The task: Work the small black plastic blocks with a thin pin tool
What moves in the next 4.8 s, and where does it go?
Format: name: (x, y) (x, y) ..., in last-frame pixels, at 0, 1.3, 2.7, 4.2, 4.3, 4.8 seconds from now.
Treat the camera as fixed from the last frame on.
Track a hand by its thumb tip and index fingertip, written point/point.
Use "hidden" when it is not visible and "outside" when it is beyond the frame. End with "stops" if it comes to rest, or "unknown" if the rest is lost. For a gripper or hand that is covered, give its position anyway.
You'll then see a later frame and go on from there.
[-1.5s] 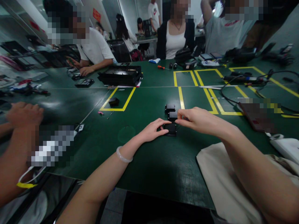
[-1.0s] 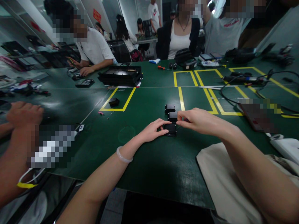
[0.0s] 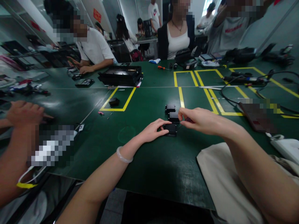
right hand: (182, 123)/(182, 122) (183, 124)/(183, 124) (180, 119)/(180, 118) stops

